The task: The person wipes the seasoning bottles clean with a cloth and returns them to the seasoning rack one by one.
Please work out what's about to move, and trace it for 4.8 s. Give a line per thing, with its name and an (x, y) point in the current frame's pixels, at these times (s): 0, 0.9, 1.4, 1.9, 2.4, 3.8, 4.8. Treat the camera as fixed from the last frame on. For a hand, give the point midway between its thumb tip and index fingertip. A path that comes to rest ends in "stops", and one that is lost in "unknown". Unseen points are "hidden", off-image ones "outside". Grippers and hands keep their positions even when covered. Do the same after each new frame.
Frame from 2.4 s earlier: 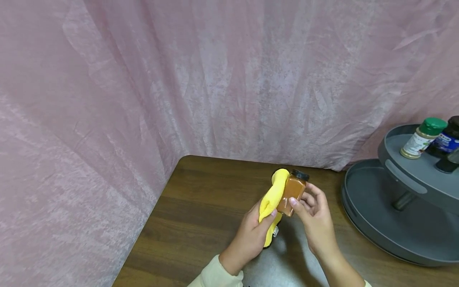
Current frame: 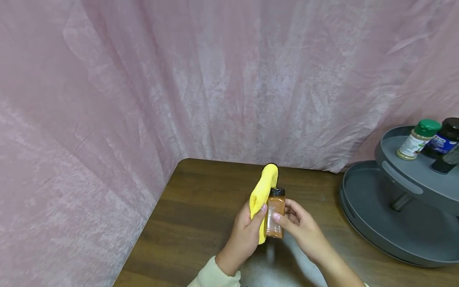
yellow cloth with black trim: (263, 196) (274, 204) (264, 196) (273, 203) (270, 202) (267, 199) (268, 197)
orange spice bottle with black cap: (275, 213) (293, 198) (276, 214) (291, 200) (287, 204) (283, 203) (283, 204)
left hand: (265, 202) (276, 206) (266, 202) (276, 206) (270, 199) (269, 201) (268, 198)
right hand: (271, 208) (289, 194) (270, 209) (287, 196) (276, 200) (282, 196) (282, 199)

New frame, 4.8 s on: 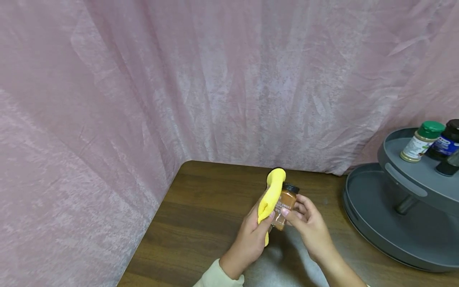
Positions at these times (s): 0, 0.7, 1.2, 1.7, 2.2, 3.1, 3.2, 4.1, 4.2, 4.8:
yellow cloth with black trim: (270, 199) (265, 200) (267, 199) (273, 206) (270, 215) (279, 221) (278, 221) (269, 214) (271, 215) (275, 220)
orange spice bottle with black cap: (285, 206) (279, 210) (280, 212) (298, 197) (291, 203) (300, 198) stops
left hand: (270, 199) (268, 201) (270, 203) (274, 206) (267, 203) (272, 209) (271, 208) (263, 201) (265, 202) (269, 206)
right hand: (284, 201) (280, 201) (279, 204) (298, 194) (286, 201) (295, 196) stops

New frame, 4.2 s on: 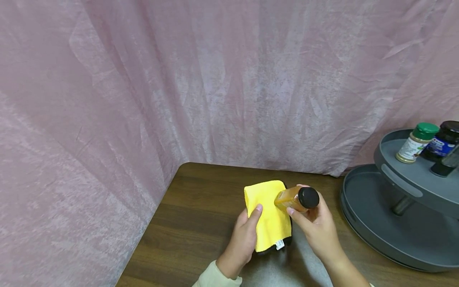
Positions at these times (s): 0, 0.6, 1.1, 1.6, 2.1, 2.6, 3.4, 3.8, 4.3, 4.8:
yellow cloth with black trim: (269, 216) (273, 221) (267, 217) (273, 221) stops
orange spice bottle with black cap: (296, 199) (295, 200) (292, 204) (299, 198) (294, 202) (295, 201) (297, 199) (303, 193) (326, 180) (372, 156)
right hand: (291, 197) (291, 198) (287, 201) (293, 196) (290, 198) (291, 197) (297, 195) (302, 190) (325, 175) (370, 151)

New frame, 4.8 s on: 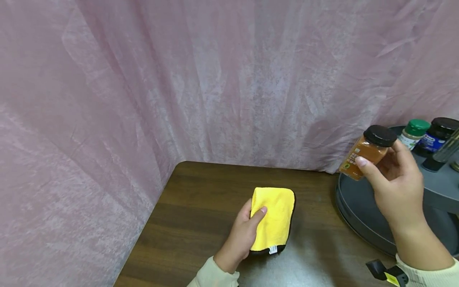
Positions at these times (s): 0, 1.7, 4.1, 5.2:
yellow cloth with black trim: (273, 219) (266, 216) (224, 196) hidden
orange spice bottle with black cap: (366, 153) hidden (426, 162) (426, 162)
left hand: (265, 203) (260, 200) (222, 184) unknown

